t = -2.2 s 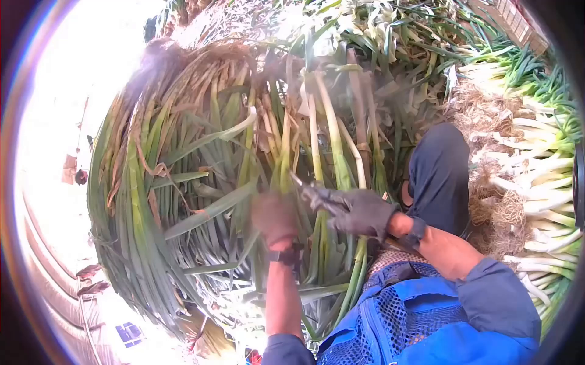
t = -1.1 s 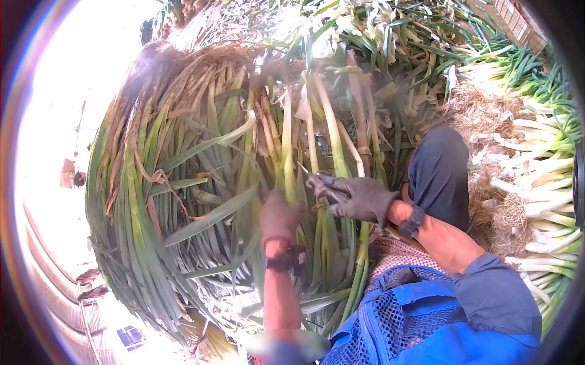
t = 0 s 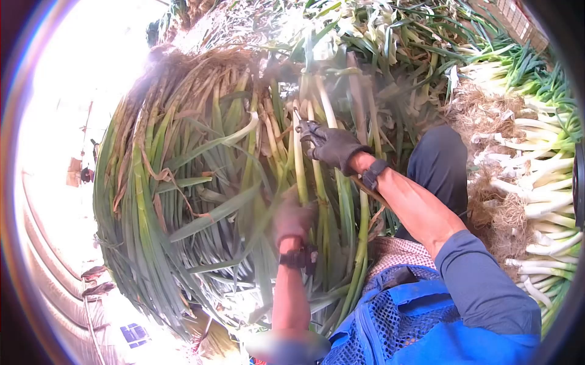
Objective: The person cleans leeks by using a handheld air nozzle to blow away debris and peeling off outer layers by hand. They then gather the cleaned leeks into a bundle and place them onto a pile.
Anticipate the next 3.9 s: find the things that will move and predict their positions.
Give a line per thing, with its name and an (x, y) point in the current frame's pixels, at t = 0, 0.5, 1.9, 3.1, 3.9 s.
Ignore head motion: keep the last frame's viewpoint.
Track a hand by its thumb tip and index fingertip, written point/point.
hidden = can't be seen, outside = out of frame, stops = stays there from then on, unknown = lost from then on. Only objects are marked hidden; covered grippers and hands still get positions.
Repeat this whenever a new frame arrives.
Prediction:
handheld air nozzle: (307, 130) (321, 178) (305, 184) (306, 147) (310, 143)
long white-stemmed leek: (300, 173) (335, 167) (326, 182) stops
slender pale leek: hidden (292, 154) (280, 157) (294, 167) (295, 166)
left hand: (312, 200)/(301, 184) (341, 214)/(335, 206) (282, 180)/(273, 177) (308, 188)/(296, 182) (310, 187)/(298, 182)
right hand: (314, 152)/(312, 131) (333, 206)/(324, 179) (315, 205)/(307, 179) (316, 168)/(312, 147) (317, 167)/(316, 142)

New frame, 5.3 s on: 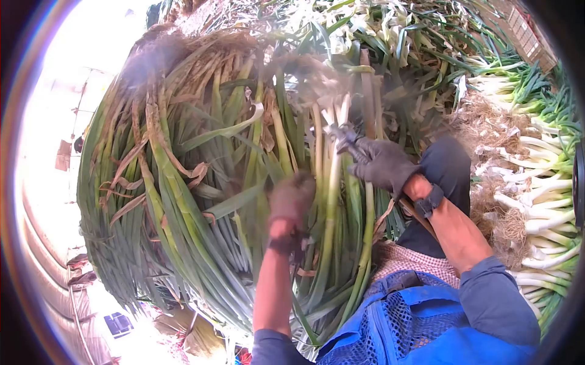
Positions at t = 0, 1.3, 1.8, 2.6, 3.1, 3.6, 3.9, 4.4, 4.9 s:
handheld air nozzle: (346, 141) (300, 117) (338, 140) (355, 168) (344, 154) (329, 116) (326, 143) (338, 157) (334, 122)
yellow-green leek: (284, 157) (293, 154) (311, 159) stops
leek with brown outer skin: hidden (273, 141) (273, 141) (273, 143) (273, 137) (280, 151) (276, 155) (260, 137) (260, 106)
left hand: (310, 185)/(302, 173) (305, 189)/(294, 179) (316, 189)/(309, 182) (297, 150)/(293, 153) (296, 152)/(291, 152) (303, 174)/(301, 172) (275, 171)/(266, 166) (269, 143)/(259, 147) (279, 111)/(267, 106)
right hand: (350, 172)/(349, 150) (310, 139)/(312, 125) (340, 167)/(340, 140) (365, 196)/(365, 173) (354, 180)/(350, 157) (334, 143)/(329, 123) (337, 166)/(329, 144) (350, 186)/(343, 157) (344, 145)/(344, 127)

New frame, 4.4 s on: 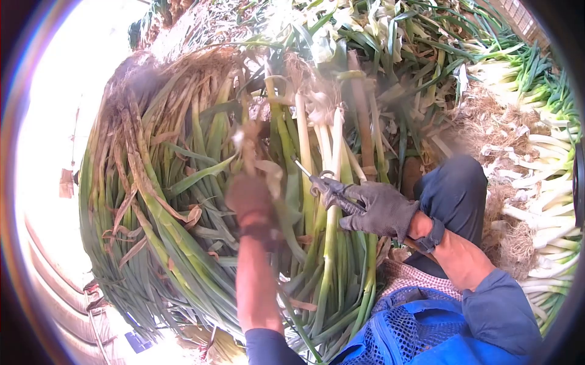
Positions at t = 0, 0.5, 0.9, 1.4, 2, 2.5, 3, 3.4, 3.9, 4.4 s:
handheld air nozzle: (330, 192) (322, 152) (291, 114) (280, 87) (296, 117) (344, 153) (341, 158) (295, 222) (298, 172) (338, 196)
leek with brown outer skin: (250, 164) (243, 132) (264, 156) (264, 156) (264, 156) (264, 156) (264, 156) (273, 176) (276, 164) (283, 158)
thick green leek: (283, 137) (283, 137) (279, 126) (271, 122) (281, 140) (298, 152) (329, 182) (314, 156) stops
left hand: (258, 174)/(248, 179) (263, 141)/(250, 136) (288, 150)/(279, 142) (291, 147)/(284, 140) (305, 164)/(298, 155) (317, 175)/(306, 167) (347, 189)/(334, 176) (285, 215)/(284, 210) (276, 205)/(270, 199) (243, 135)/(243, 136)
right hand: (345, 224)/(336, 189) (335, 180)/(334, 156) (305, 134)/(296, 117) (290, 107)/(288, 98) (305, 141)/(303, 121) (347, 185)/(347, 157) (343, 198)/(339, 158) (303, 233)/(296, 203) (304, 203)/(303, 169) (347, 227)/(342, 200)

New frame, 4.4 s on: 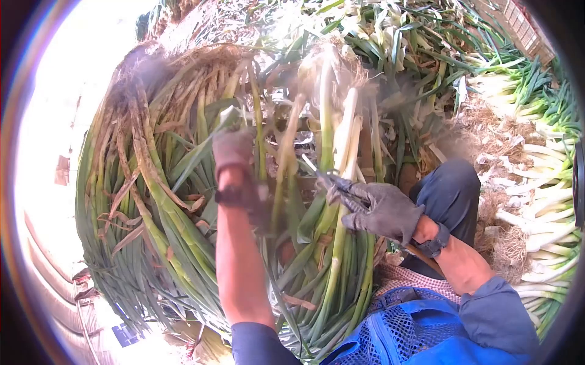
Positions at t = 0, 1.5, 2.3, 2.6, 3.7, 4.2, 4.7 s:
handheld air nozzle: (339, 191) (319, 204) (297, 138) (297, 142) (324, 170) (337, 166) (312, 178)
leek with brown outer skin: (286, 155) (272, 155) (273, 166) (277, 163) (290, 182) (284, 157) hidden
left hand: (249, 130)/(248, 131) (278, 193)/(273, 187) (280, 199)/(274, 191) (281, 201)/(275, 192) (294, 224)/(291, 215) (274, 149)/(261, 146) (261, 143)/(268, 147)
right hand: (347, 221)/(343, 196) (331, 243)/(321, 208) (295, 161)/(301, 137) (299, 154)/(304, 137) (329, 202)/(330, 171) (345, 199)/(340, 175) (326, 210)/(315, 175)

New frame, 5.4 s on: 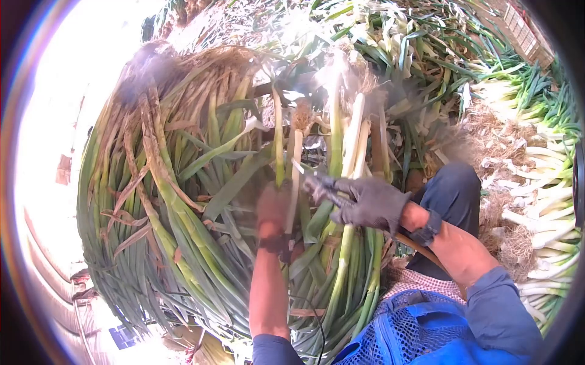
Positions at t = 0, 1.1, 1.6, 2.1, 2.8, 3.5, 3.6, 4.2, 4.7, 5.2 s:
handheld air nozzle: (324, 190) (297, 149) (344, 221) (388, 210) hidden hidden hidden hidden hidden hidden
thin green leek: (279, 160) (287, 187) (290, 199) (322, 173) (318, 173) hidden hidden hidden hidden hidden
bundle of cleaned leeks: hidden hidden hidden hidden (342, 214) (350, 170) (349, 169) (310, 179) (283, 197) (284, 207)
left hand: (287, 180)/(282, 189) (298, 208)/(284, 208) (301, 219)/(288, 219) (331, 190)/(322, 191) (339, 210)/(320, 200) (353, 180)/(331, 159) (355, 179)/(332, 158) (307, 177)/(306, 164) (276, 197)/(277, 183) (281, 203)/(282, 182)
right hand: (336, 220)/(329, 188) (309, 170)/(312, 154) (355, 250)/(348, 218) (393, 240)/(389, 204) (417, 199)/(422, 194) (381, 154)/(385, 153) (375, 154)/(379, 155) (373, 157)/(378, 162) (346, 170)/(356, 170) (343, 160)/(352, 158)

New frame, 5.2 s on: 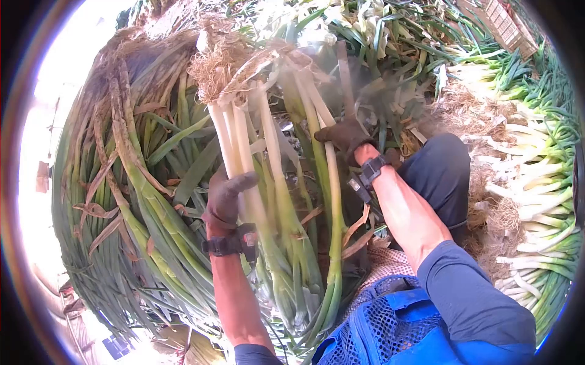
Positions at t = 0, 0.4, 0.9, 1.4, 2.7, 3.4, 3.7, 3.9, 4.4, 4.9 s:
bundle of cleaned leeks: (256, 182) (256, 171) (259, 170) (266, 166) hidden (246, 257) (237, 263) (240, 263) (237, 263) (236, 247)
loose green leek leaves: hidden hidden hidden hidden hidden (302, 190) (283, 205) (277, 198) (345, 52) hidden
left hand: (252, 177)/(253, 157) (250, 173)/(252, 161) (249, 173)/(251, 154) (263, 168)/(259, 143) unknown
right hand: (316, 135)/(326, 133) (317, 95)/(322, 94) (311, 113)/(316, 113) (289, 116)/(286, 122) unknown

